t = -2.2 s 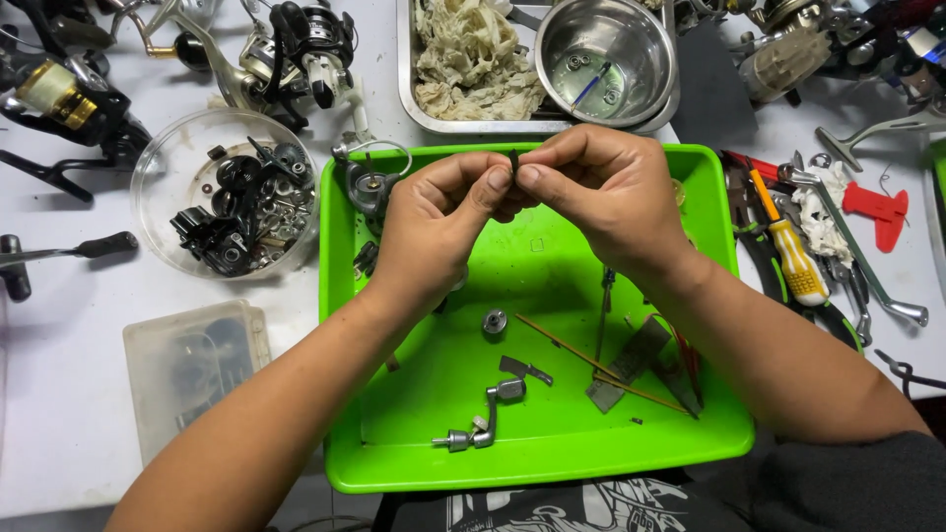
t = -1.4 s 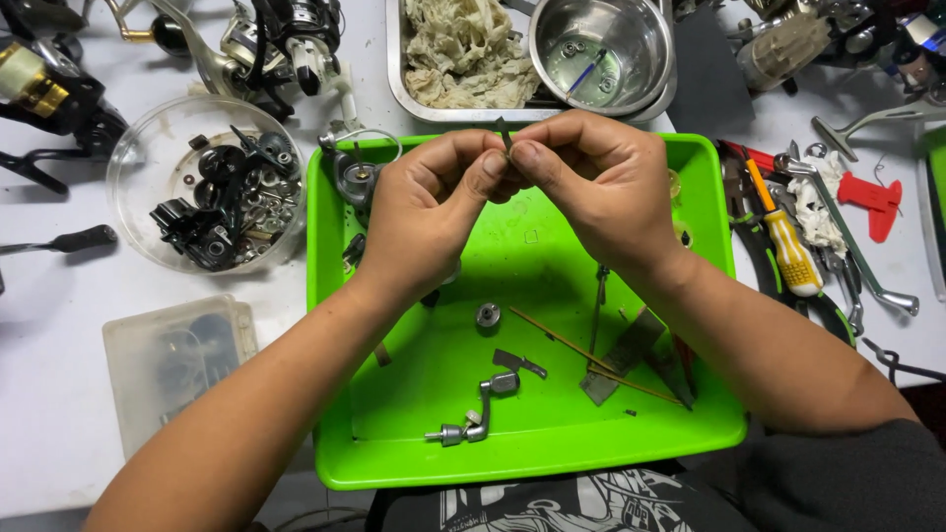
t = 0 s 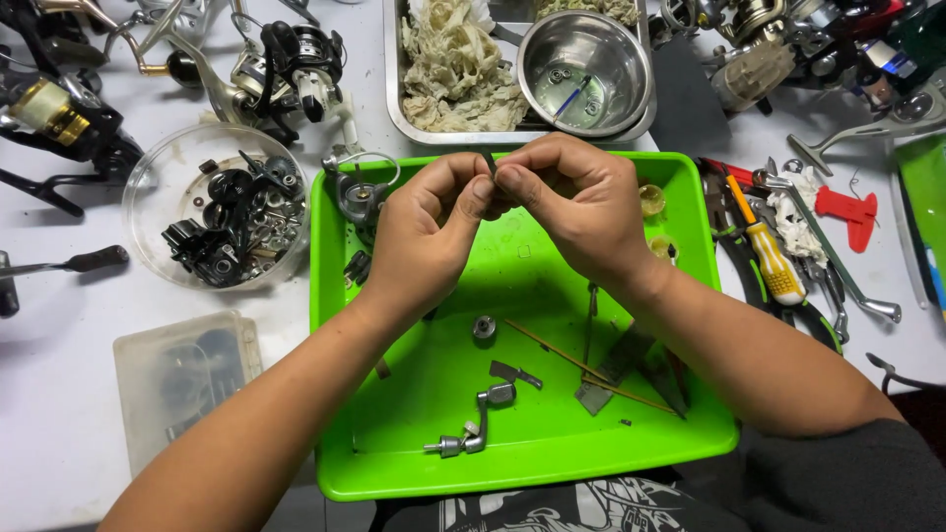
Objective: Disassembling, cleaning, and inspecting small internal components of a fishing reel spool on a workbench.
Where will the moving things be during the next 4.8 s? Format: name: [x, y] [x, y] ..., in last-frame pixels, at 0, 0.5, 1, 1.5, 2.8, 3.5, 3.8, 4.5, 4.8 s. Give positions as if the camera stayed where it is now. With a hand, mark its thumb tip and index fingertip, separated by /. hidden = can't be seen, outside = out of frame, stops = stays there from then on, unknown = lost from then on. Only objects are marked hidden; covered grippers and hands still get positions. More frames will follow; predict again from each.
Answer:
small dark sandpaper strip: [489, 163] [492, 162] [482, 169] hidden [504, 191] [498, 182] [497, 180] [500, 182] [505, 191]
left hand: [488, 176]/[503, 174] [492, 176]/[506, 174] [497, 182]/[511, 187] [491, 205]/[494, 210] [474, 170]/[491, 169] [488, 182]/[493, 173] stops

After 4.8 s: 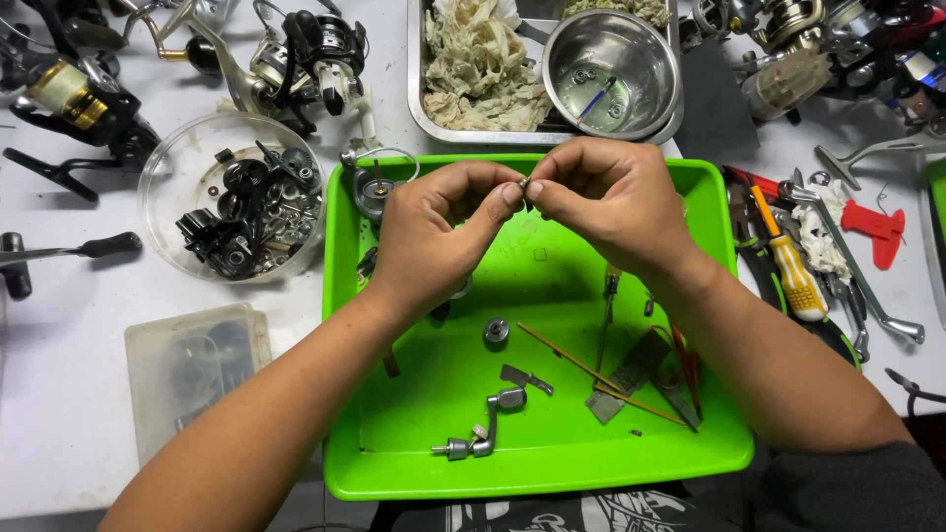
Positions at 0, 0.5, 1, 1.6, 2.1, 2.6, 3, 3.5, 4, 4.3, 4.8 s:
small dark sandpaper strip: [528, 195] [527, 192] [527, 186] [529, 184] [529, 183] [533, 184] [531, 182] [528, 181] [529, 176] [536, 166] [538, 163]
right hand: [531, 189]/[532, 180] [533, 184]/[533, 185] [532, 184]/[531, 185] [532, 182]/[530, 183] [533, 181]/[530, 184] [535, 176]/[532, 178] [536, 174]/[534, 179] [533, 173]/[533, 180] [533, 173]/[532, 181] [540, 164]/[538, 168] [540, 160]/[538, 162]

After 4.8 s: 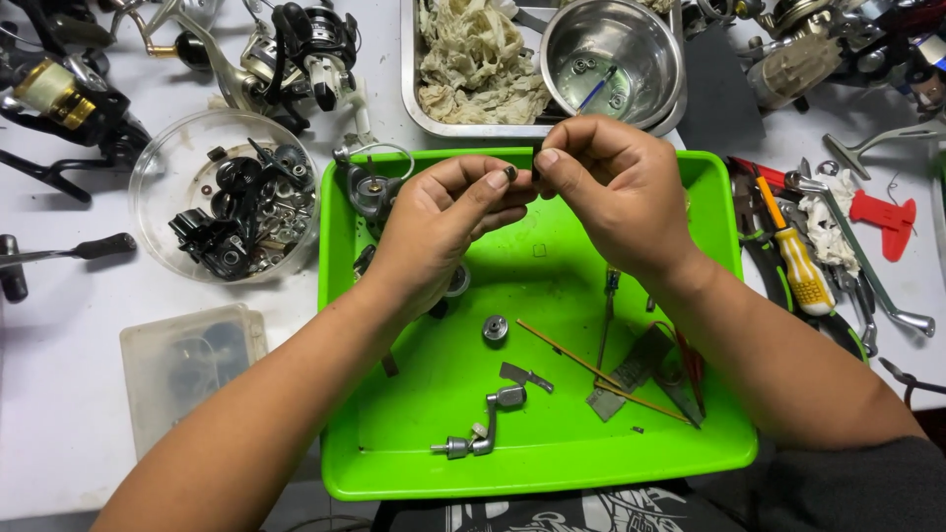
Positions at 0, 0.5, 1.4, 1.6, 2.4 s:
small dark sandpaper strip: [537, 160] [522, 170] [521, 181] stops
left hand: [505, 173]/[517, 171] [500, 174]/[504, 167] [503, 179]/[498, 161] [506, 179]/[502, 158] [508, 184]/[511, 163]
right hand: [538, 157]/[536, 158] [529, 172]/[524, 172] [525, 177]/[525, 175] stops

